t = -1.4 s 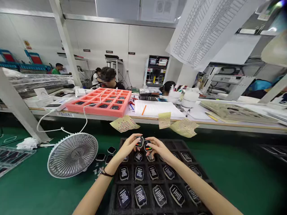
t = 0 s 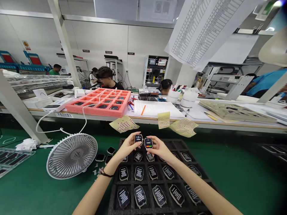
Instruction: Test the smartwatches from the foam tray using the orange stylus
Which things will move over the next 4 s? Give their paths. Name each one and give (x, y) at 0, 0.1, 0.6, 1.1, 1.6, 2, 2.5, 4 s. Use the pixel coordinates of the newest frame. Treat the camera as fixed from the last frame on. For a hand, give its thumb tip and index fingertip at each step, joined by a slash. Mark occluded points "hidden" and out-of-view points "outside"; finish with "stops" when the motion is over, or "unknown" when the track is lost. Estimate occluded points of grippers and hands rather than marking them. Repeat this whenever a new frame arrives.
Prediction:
left hand: (142, 142)/(141, 133) (142, 143)/(141, 133) (139, 137)/(141, 133) (139, 137)/(141, 133) (138, 136)/(141, 134) (138, 137)/(141, 134) (138, 137)/(140, 134) (141, 140)/(142, 136)
right hand: (147, 150)/(147, 138) (147, 150)/(147, 138) (146, 150)/(147, 139) (150, 142)/(148, 140) (150, 142)/(147, 140) (149, 144)/(147, 140) stops

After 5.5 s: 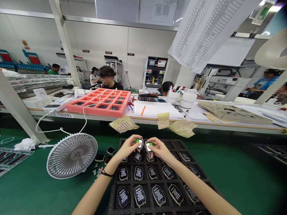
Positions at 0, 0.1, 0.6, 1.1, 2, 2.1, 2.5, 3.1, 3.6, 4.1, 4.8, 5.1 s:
smartwatch: (139, 143) (139, 142) (137, 146) (139, 142) (139, 140) (139, 140) (138, 140) (138, 140) (142, 149) (145, 151) (144, 151) (142, 149)
left hand: (143, 143)/(142, 139) (143, 145)/(142, 137) (142, 141)/(141, 142) (140, 142)/(142, 135) (140, 140)/(142, 133) (139, 139)/(141, 133) (139, 139)/(141, 132) (142, 147)/(141, 133) (145, 154)/(148, 143) (146, 157)/(150, 144) (145, 155)/(150, 144) (143, 152)/(147, 141)
right hand: (148, 146)/(148, 142) (147, 148)/(147, 141) (146, 144)/(147, 144) (146, 148)/(148, 141) (150, 143)/(147, 140) (149, 143)/(147, 140) (148, 145)/(146, 140) (149, 145)/(146, 139) (146, 150)/(144, 138) (148, 152)/(143, 144) (146, 155)/(142, 145) (148, 123)/(145, 122)

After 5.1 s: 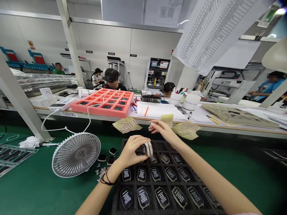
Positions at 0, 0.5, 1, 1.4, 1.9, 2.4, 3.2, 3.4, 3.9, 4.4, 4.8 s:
smartwatch: (146, 149) (144, 149) (146, 149) (154, 162) (154, 161) (154, 162) (153, 163) (155, 159) (138, 142) (131, 144) (130, 145)
smartwatch: (150, 148) (149, 149) (150, 148) (162, 161) (161, 161) (161, 162) (161, 163) (162, 159) (143, 144) (142, 146) (142, 146)
orange stylus: (146, 111) (146, 112) (174, 115) (203, 158) (196, 151) (191, 153) (185, 151) (182, 152) (164, 146) (151, 141) (156, 139)
left hand: (146, 153)/(151, 142) (146, 153)/(150, 142) (150, 156)/(151, 142) (161, 176)/(161, 153) (160, 175)/(160, 153) (160, 176)/(160, 154) (160, 176)/(159, 155) (159, 171)/(159, 152) (141, 146)/(141, 139) (137, 146)/(137, 140) (136, 147)/(135, 144)
right hand: (152, 124)/(148, 123) (148, 111)/(146, 112) (166, 117)/(161, 121) (186, 158)/(178, 159) (180, 153)/(173, 155) (173, 154)/(168, 157) (170, 152)/(165, 158) (169, 154)/(164, 158) (158, 142)/(153, 142) (149, 141)/(147, 139) (151, 141)/(148, 138)

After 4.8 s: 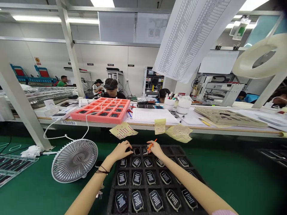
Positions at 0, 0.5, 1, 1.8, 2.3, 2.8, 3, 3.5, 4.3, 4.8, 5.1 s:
orange stylus: (152, 144) (147, 150) (144, 150) (154, 150) (162, 150) (160, 147) (160, 148) stops
smartwatch: (123, 162) (123, 162) (124, 163) (136, 148) (141, 148) stops
smartwatch: (145, 150) (145, 151) (145, 151) (153, 146) (155, 148) (151, 149) stops
left hand: (133, 152)/(132, 150) (124, 159)/(124, 158) (126, 156)/(124, 160) (135, 142)/(136, 144) (147, 155)/(144, 144) (143, 148)/(144, 143) (142, 147)/(144, 144) (144, 150)/(145, 142) (144, 148)/(145, 143) stops
right hand: (148, 146)/(146, 143) (143, 147)/(144, 148) (142, 146)/(141, 145) (154, 141)/(151, 142) (154, 154)/(154, 146) (153, 147)/(152, 146) (153, 148)/(152, 146) (151, 152)/(151, 146) (151, 150)/(150, 147) stops

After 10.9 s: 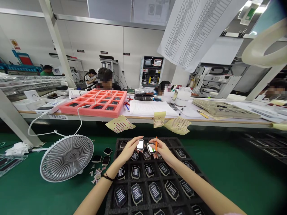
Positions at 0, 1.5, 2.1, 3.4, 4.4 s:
orange stylus: (157, 145) (158, 141) (158, 142) (155, 142) (151, 139)
left hand: (141, 141)/(144, 137) (144, 147)/(143, 138) (141, 140)/(143, 141) (141, 143)/(140, 132) (142, 143)/(143, 133)
right hand: (150, 145)/(150, 143) (152, 144)/(152, 140) (154, 142)/(152, 140) (152, 147)/(149, 139) (153, 139)/(150, 139)

